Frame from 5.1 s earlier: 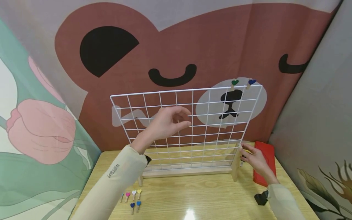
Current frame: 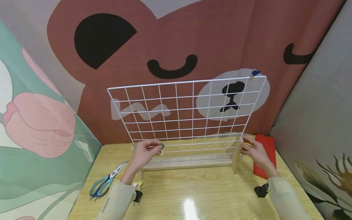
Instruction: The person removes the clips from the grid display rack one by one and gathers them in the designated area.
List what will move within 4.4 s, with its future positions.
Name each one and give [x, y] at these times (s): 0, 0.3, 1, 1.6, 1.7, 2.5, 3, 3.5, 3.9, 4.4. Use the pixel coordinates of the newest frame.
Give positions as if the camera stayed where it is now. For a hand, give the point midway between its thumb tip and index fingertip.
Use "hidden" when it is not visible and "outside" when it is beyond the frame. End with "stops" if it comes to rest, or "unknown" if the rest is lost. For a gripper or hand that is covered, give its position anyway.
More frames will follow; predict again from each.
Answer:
green heart wooden clip: [162, 149] [154, 161] [140, 182] [127, 201] [127, 201] [126, 200] [126, 200] [125, 201] hidden hidden
left hand: [163, 146] [155, 159] [140, 180] [127, 199] [127, 200] [127, 199] [126, 199] [129, 173] [163, 140] [199, 117]

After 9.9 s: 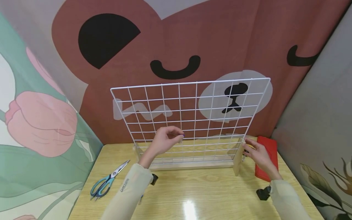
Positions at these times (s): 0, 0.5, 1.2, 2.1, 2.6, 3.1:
dark blue heart wooden clip: [182, 136] [166, 153] [142, 174] [121, 197] [120, 201] [121, 201]
left hand: [185, 136] [168, 152] [144, 173] [121, 196] [121, 200] [121, 200]

